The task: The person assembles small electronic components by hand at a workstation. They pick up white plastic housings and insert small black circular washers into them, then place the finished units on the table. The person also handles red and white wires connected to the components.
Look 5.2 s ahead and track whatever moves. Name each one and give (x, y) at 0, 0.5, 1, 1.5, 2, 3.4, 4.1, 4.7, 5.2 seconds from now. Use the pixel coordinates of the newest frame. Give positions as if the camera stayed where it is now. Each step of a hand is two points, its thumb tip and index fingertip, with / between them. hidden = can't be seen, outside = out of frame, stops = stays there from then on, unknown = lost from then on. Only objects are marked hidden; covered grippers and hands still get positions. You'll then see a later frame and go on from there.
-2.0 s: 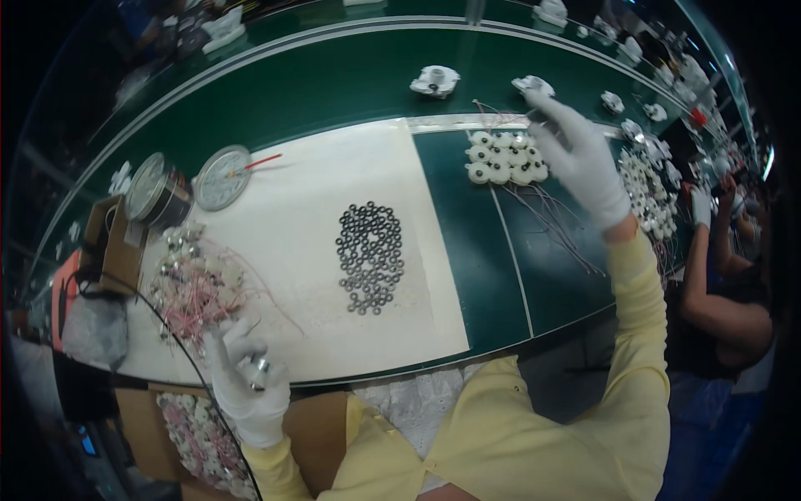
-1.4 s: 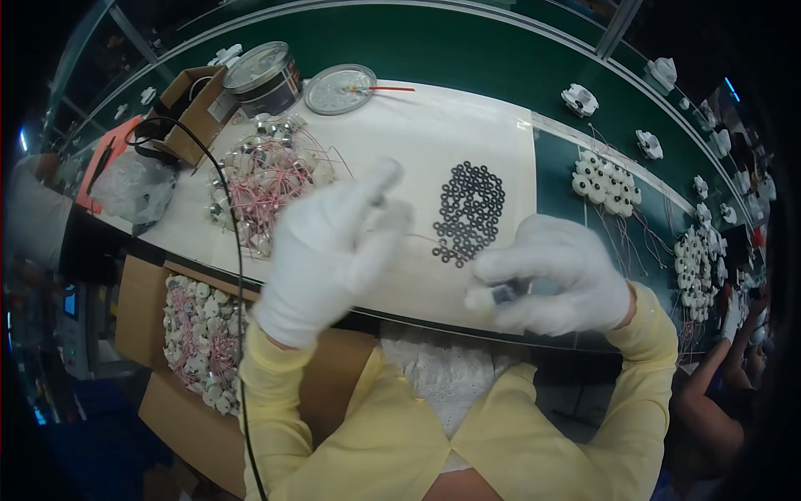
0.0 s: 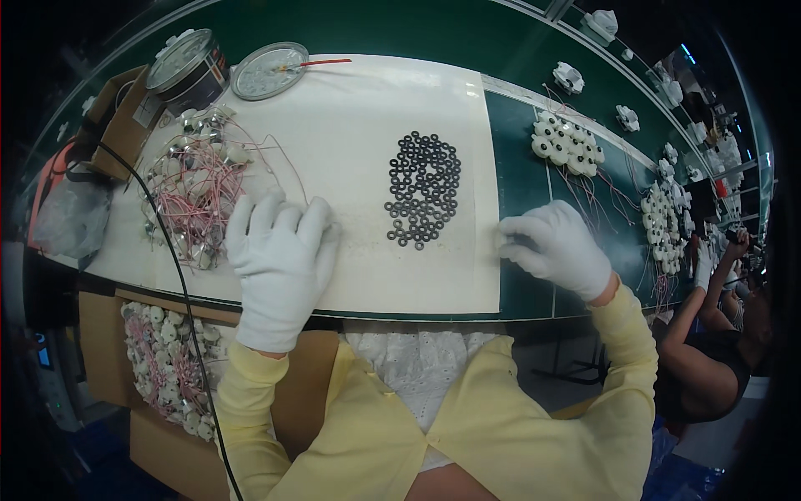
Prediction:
white geared motor with wires: (506, 243) (489, 218) (463, 215) (476, 233) (474, 234) (498, 232) (503, 249) (495, 234) (475, 223)
right hand: (513, 246)/(511, 225) (492, 208)/(478, 202) (468, 225)/(462, 202) (489, 241)/(493, 231) (474, 233)/(477, 224) (526, 240)/(508, 211) (500, 260)/(498, 238) (497, 240)/(488, 222) (483, 232)/(477, 223)

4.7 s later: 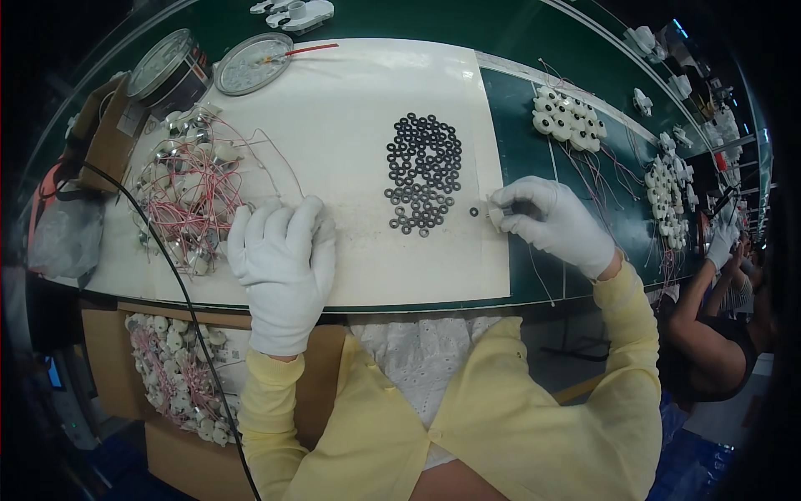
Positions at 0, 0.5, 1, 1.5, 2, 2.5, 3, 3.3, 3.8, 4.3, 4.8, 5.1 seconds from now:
white geared motor with wires: (502, 215) (481, 206) (490, 208) (486, 206) (506, 188) (509, 202) (613, 117) (590, 114) hidden hidden hidden hidden
white geared motor with wires: (322, 227) (322, 227) (322, 224) (321, 225) (318, 227) (318, 226) (315, 234) (297, 251) (293, 156) (401, 95) (725, 102) (666, 244)
small black washer: (473, 212) hidden hidden hidden (500, 178) hidden hidden hidden hidden hidden hidden hidden
left hand: (319, 230)/(314, 200) (319, 233)/(314, 200) (322, 228)/(315, 203) (315, 229)/(311, 199) (313, 227)/(310, 202) (312, 228)/(308, 201) (311, 235)/(305, 207) (292, 243)/(282, 212) (257, 124)/(277, 109) (353, 176)/(338, 107) (244, 233)/(221, 195) (257, 174)/(237, 137)
right hand: (504, 222)/(494, 203) (489, 214)/(483, 205) (502, 214)/(490, 199) (499, 213)/(495, 203) (534, 225)/(516, 215) (504, 216)/(514, 188) (612, 116)/(606, 103) (595, 121)/(584, 103) (471, 116)/(476, 39) (381, 135)/(377, 19) unknown

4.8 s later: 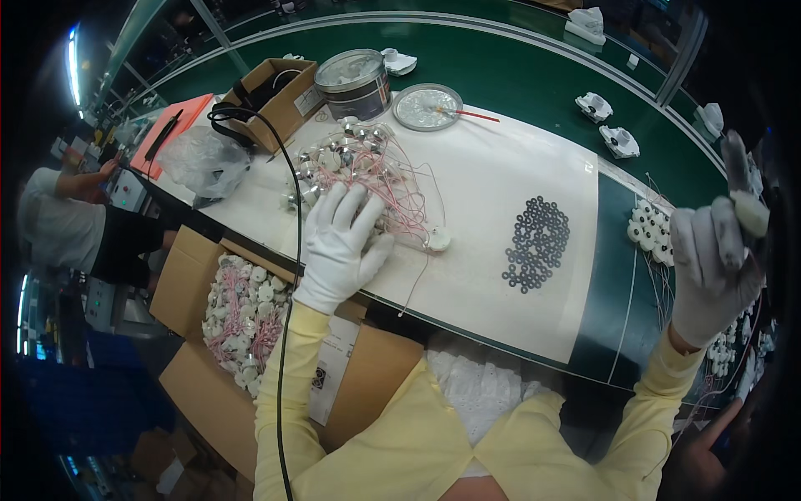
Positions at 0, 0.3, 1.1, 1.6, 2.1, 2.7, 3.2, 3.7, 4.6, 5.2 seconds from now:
white geared motor with wires: (748, 214) (681, 316) (565, 282) (559, 273) (553, 271) (572, 292) (605, 277) (605, 277) (597, 282) (609, 299)
white geared motor with wires: (438, 239) (438, 239) (456, 265) (461, 276) (459, 276) (452, 277) stops
left hand: (383, 237)/(381, 201) (411, 198)/(407, 163) (453, 265)/(454, 245) (464, 280)/(465, 252) (462, 282)/(465, 252) (455, 279)/(459, 254) (453, 274)/(459, 253) stops
right hand: (759, 230)/(712, 133) (703, 324)/(644, 244) (563, 284)/(561, 275) (564, 281)/(561, 266) (573, 282)/(563, 278) (580, 301)/(581, 296) (616, 268)/(615, 260) (618, 276)/(633, 231) (601, 293)/(588, 269) (593, 315)/(593, 290)

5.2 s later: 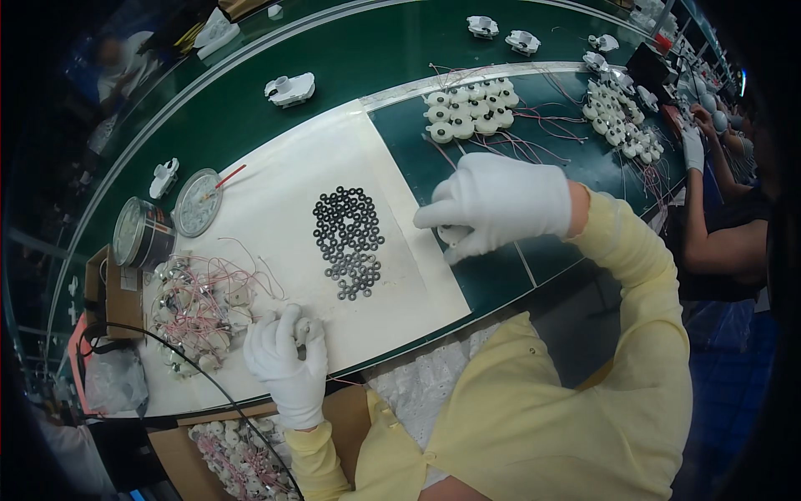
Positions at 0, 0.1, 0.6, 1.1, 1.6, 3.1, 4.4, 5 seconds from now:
white geared motor with wires: (454, 230) (483, 234) (530, 112) (522, 112) (494, 129) hidden hidden hidden
white geared motor with wires: (305, 329) (303, 331) (305, 329) (308, 333) hidden (405, 231) (401, 258) (421, 225)
white geared motor with wires: hidden hidden hidden hidden (227, 326) (246, 320) (244, 320) (251, 320)
left hand: (310, 326)/(293, 309) (310, 327)/(293, 310) (313, 327)/(295, 308) (316, 332)/(297, 313) (393, 378)/(354, 326) (274, 315)/(253, 296) stops
right hand: (462, 248)/(439, 229) (481, 254)/(462, 213) (528, 127)/(518, 100) (522, 117)/(523, 102) (411, 359)/(373, 332) (419, 237)/(409, 218) (415, 258)/(414, 240) (443, 228)/(433, 207)

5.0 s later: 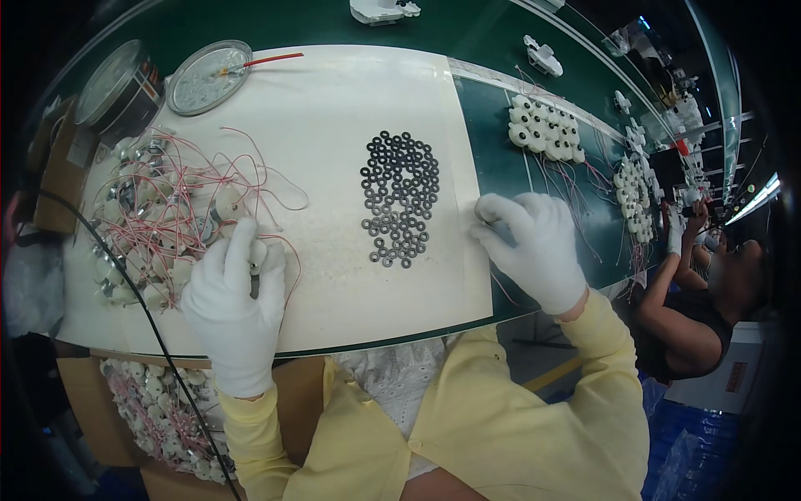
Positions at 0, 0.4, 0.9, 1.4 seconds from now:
white geared motor with wires: (488, 214) (533, 157) (537, 168) (537, 168)
white geared motor with wires: (260, 257) (259, 271) (371, 269) (461, 267)
left hand: (270, 252)/(252, 225) (268, 271)/(237, 235) (399, 357)/(386, 302) (249, 210)/(240, 183)
right hand: (488, 223)/(495, 200) (520, 184)/(528, 162) (391, 370)/(398, 336) (458, 268)/(454, 239)

